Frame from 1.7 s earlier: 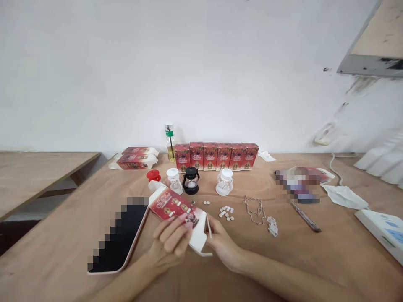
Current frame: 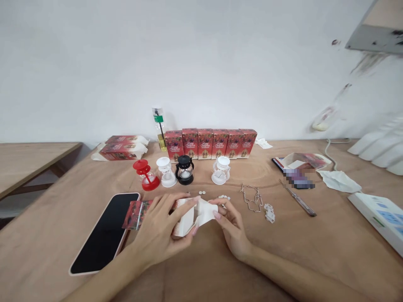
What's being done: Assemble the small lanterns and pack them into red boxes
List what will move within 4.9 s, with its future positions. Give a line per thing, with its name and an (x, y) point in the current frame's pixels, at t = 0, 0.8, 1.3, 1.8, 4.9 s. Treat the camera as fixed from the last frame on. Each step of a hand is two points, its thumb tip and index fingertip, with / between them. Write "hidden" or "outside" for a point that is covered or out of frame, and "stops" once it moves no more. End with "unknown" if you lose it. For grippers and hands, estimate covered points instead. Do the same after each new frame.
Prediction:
red lantern box: (173, 216) (176, 226) (177, 229) (214, 244) (210, 210)
white lantern: (221, 170) (221, 170) (221, 170) (221, 170) (211, 203)
left hand: (189, 221)/(197, 201) (195, 238)/(206, 224) (199, 246)/(207, 228) (195, 267)/(210, 274) (205, 224)/(198, 196)
right hand: (215, 214)/(211, 207) (203, 237)/(201, 214) (206, 253)/(200, 215) (216, 215)/(210, 201) (215, 192)/(208, 198)

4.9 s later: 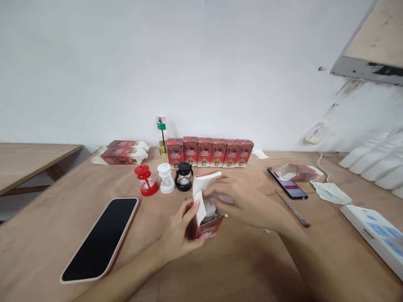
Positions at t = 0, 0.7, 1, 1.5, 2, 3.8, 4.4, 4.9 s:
red lantern box: (208, 216) (206, 214) (205, 215) (205, 209) (205, 214) (258, 155) stops
left hand: (202, 232)/(198, 202) (203, 230)/(187, 195) (205, 229)/(185, 189) (206, 230)/(198, 193) (210, 232)/(203, 196) unknown
right hand: (214, 199)/(207, 204) (210, 178)/(211, 182) (209, 196)/(214, 193) (210, 190)/(201, 178) (203, 204)/(192, 192) (257, 156)/(255, 142) (242, 142)/(242, 127) (174, 185)/(173, 161)

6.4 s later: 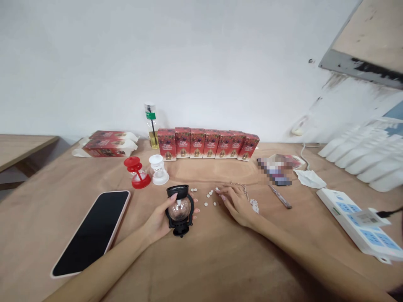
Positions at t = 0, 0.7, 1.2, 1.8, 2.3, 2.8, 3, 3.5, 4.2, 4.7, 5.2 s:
black lantern: (179, 210) (180, 210) (180, 210) (179, 208) (166, 196) (182, 204) stops
silver button battery: hidden hidden hidden hidden hidden (206, 198) (193, 192) (182, 204) hidden hidden hidden
silver button battery: hidden hidden hidden hidden hidden hidden hidden hidden (203, 198) (206, 198) (192, 193)
left hand: (179, 195)/(190, 195) (179, 195)/(191, 195) (179, 196)/(191, 196) (178, 194)/(188, 194) (180, 201)/(172, 186) (193, 212)/(187, 194) stops
right hand: (224, 197)/(218, 194) (229, 202)/(221, 195) (214, 211)/(209, 198) (218, 203)/(214, 189) (211, 212)/(221, 209) (205, 196)/(209, 205) (194, 188)/(196, 196) (193, 204)/(184, 205) (206, 185)/(204, 186) (211, 197)/(207, 201) (198, 190)/(197, 192)

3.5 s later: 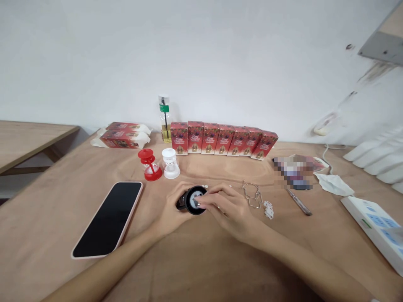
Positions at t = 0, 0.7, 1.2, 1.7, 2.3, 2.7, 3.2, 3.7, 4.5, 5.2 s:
silver button battery: hidden (217, 195) (217, 195) (206, 190) (196, 201) hidden hidden hidden hidden hidden
silver button battery: (207, 186) (207, 186) (207, 186) (207, 186) (207, 186) (207, 186) (207, 181) (197, 200) hidden hidden
right hand: (207, 201)/(198, 202) (220, 182)/(218, 183) (222, 195)/(218, 198) (212, 187)/(211, 189) (206, 203)/(201, 204) (209, 181)/(210, 182) (207, 181)/(209, 182) (203, 197)/(202, 201) (195, 203)/(206, 191) (210, 191)/(212, 183)

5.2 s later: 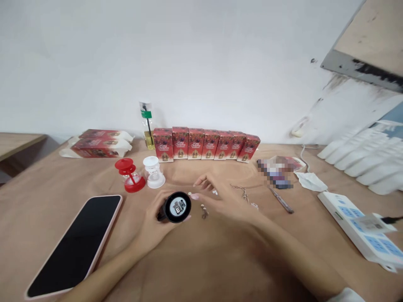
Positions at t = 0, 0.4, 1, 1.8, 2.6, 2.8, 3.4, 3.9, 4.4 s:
white battery cover: hidden hidden (240, 207) (185, 199) (182, 209) (184, 210) (176, 203) (182, 204) (183, 206)
left hand: (185, 213)/(180, 197) (183, 214)/(177, 196) (186, 212)/(179, 196) (185, 212)/(182, 193) (186, 216)/(182, 194) (186, 216)/(177, 197) (182, 210)/(174, 195) (185, 215)/(179, 199) (185, 216)/(172, 193)
right hand: (194, 200)/(196, 191) (248, 207)/(247, 195) (238, 204)/(243, 206) (184, 200)/(184, 199) (179, 210)/(185, 191) (181, 211)/(183, 193) (182, 202)/(177, 201) (182, 201)/(183, 202) (181, 209)/(178, 195)

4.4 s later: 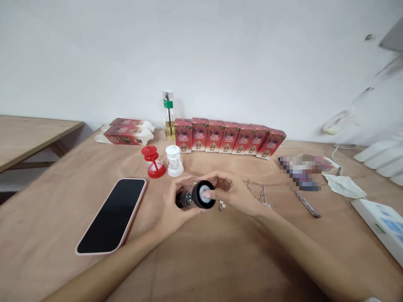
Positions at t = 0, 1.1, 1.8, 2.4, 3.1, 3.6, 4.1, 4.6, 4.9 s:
black lantern: (196, 195) (197, 186) (188, 188) (193, 190) (194, 190) (195, 190) (200, 197) (201, 201) (202, 202)
white battery cover: (205, 195) hidden (186, 186) (192, 189) (194, 189) (196, 190) (204, 199) (206, 204) (206, 204)
small white plastic tab: hidden hidden (233, 186) (233, 187) (231, 189) (231, 176) (210, 197) (208, 210) (207, 211)
left hand: (205, 205)/(193, 181) (203, 196)/(196, 182) (202, 195)/(192, 179) (203, 196)/(191, 182) (202, 197)/(191, 183) (201, 198)/(191, 183) (204, 203)/(196, 185) stops
right hand: (204, 198)/(200, 183) (213, 175)/(208, 172) (243, 185)/(242, 187) (233, 188)/(236, 191) (230, 189)/(234, 189) (230, 176)/(230, 176) (216, 198)/(213, 200) (212, 207)/(207, 217) (213, 211)/(208, 221)

